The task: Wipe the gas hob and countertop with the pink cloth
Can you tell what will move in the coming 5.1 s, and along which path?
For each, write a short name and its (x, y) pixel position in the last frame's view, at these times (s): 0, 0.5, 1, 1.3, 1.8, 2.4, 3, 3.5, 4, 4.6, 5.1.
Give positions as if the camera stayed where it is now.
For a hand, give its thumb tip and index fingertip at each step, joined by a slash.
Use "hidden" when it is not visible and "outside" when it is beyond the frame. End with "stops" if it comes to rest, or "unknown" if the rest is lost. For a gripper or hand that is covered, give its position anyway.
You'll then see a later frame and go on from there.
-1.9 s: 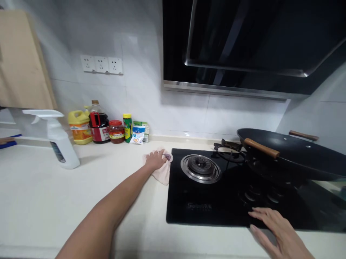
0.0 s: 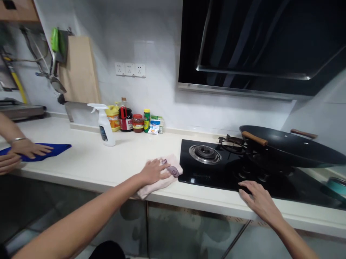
pink cloth: (161, 176) (118, 178) (160, 148) (179, 145) (197, 142) (223, 149) (222, 167) (192, 174) (223, 181) (226, 164) (235, 197)
left hand: (170, 174)/(171, 165) (129, 169)/(128, 160) (167, 143)/(164, 140) (184, 138)/(183, 138) (204, 142)/(202, 139) (233, 162)/(232, 154) (228, 174)/(221, 173) (196, 183)/(195, 164) (232, 187)/(229, 173) (235, 167)/(236, 164) (248, 214)/(250, 200)
right hand: (241, 191)/(238, 186) (240, 195)/(240, 187) (240, 195)/(241, 187) (240, 194)/(240, 184) (238, 189)/(239, 182) (240, 187)/(238, 182) (241, 188)/(238, 183) (240, 189)/(237, 184) (258, 183)/(252, 185) (255, 180)/(250, 185) (255, 181)/(251, 186)

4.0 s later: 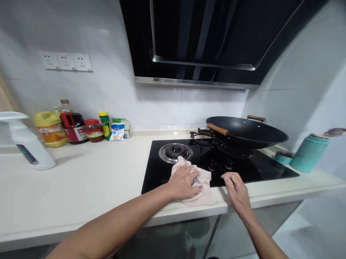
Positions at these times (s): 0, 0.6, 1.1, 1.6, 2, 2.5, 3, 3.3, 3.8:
pink cloth: (192, 182) (197, 161) (205, 198) (139, 209) (129, 213) (114, 218) (180, 198) (187, 208) (126, 214)
left hand: (201, 187)/(199, 172) (205, 162)/(206, 159) (216, 215)/(218, 198) (144, 223)/(151, 197) unknown
right hand: (224, 177)/(219, 179) (221, 175)/(218, 180) (222, 175)/(219, 180) (222, 179)/(220, 180) (220, 181)/(220, 183) (220, 184)/(219, 184) (194, 221)/(196, 194) (176, 230)/(176, 199) (99, 246)/(111, 208)

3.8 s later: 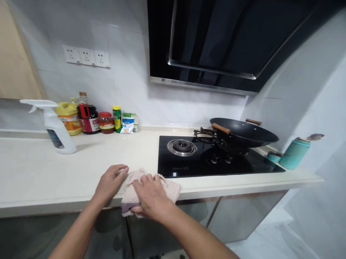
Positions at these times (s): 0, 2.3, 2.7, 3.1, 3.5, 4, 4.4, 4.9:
pink cloth: (147, 191) hidden (213, 176) (212, 175) (190, 181) (175, 162) (191, 175) (194, 173)
left hand: (127, 170)/(127, 170) (132, 179)/(133, 177) stops

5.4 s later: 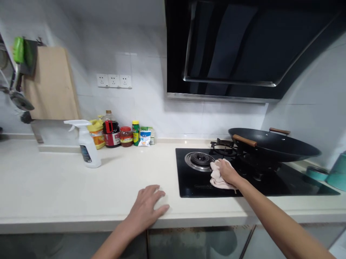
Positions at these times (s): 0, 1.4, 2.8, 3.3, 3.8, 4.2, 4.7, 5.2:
pink cloth: (222, 176) (179, 160) (111, 195) (159, 171) (161, 201) (175, 211) (206, 211) (194, 212)
left hand: (165, 207)/(165, 197) (177, 200)/(177, 189) unknown
right hand: (220, 167)/(218, 161) (175, 157)/(177, 152) (96, 203)/(90, 190) (151, 169)/(153, 163) (157, 191)/(153, 182) (183, 226)/(176, 213) (225, 215)/(221, 212) (242, 203)/(241, 203)

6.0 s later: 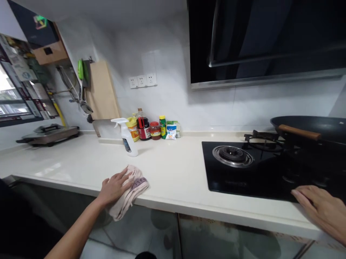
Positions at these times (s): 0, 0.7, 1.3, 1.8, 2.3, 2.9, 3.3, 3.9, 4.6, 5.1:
pink cloth: (128, 191) (182, 164) (203, 148) (210, 162) (241, 184) (263, 163) (259, 167) (301, 207) (274, 213) (172, 198)
left hand: (128, 184)/(133, 179) (188, 157)/(188, 153) (207, 141)/(206, 139) (219, 157)/(214, 151) (256, 181)/(257, 173) (280, 157)/(274, 154) (276, 165)/(273, 161) outside/(331, 204) (297, 229)/(314, 218) (176, 213)/(182, 192)
right hand: (294, 196)/(294, 195) (295, 195)/(294, 196) (290, 190)/(292, 192) (293, 191)/(291, 192) (332, 189)/(325, 191) outside outside outside outside unknown

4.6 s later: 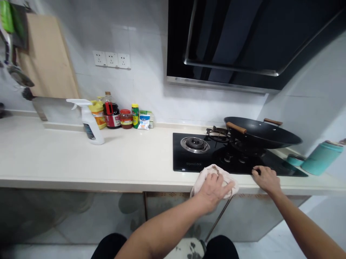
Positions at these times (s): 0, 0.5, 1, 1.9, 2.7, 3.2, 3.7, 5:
pink cloth: (214, 183) (139, 182) (62, 180) (128, 184) (172, 186) (179, 184) (182, 190) (179, 188)
left hand: (224, 190)/(233, 182) (142, 195)/(149, 176) (53, 193)/(63, 170) (126, 195)/(135, 175) (175, 191)/(176, 180) (195, 184)/(195, 177) (179, 208)/(180, 187) (168, 180)/(166, 179)

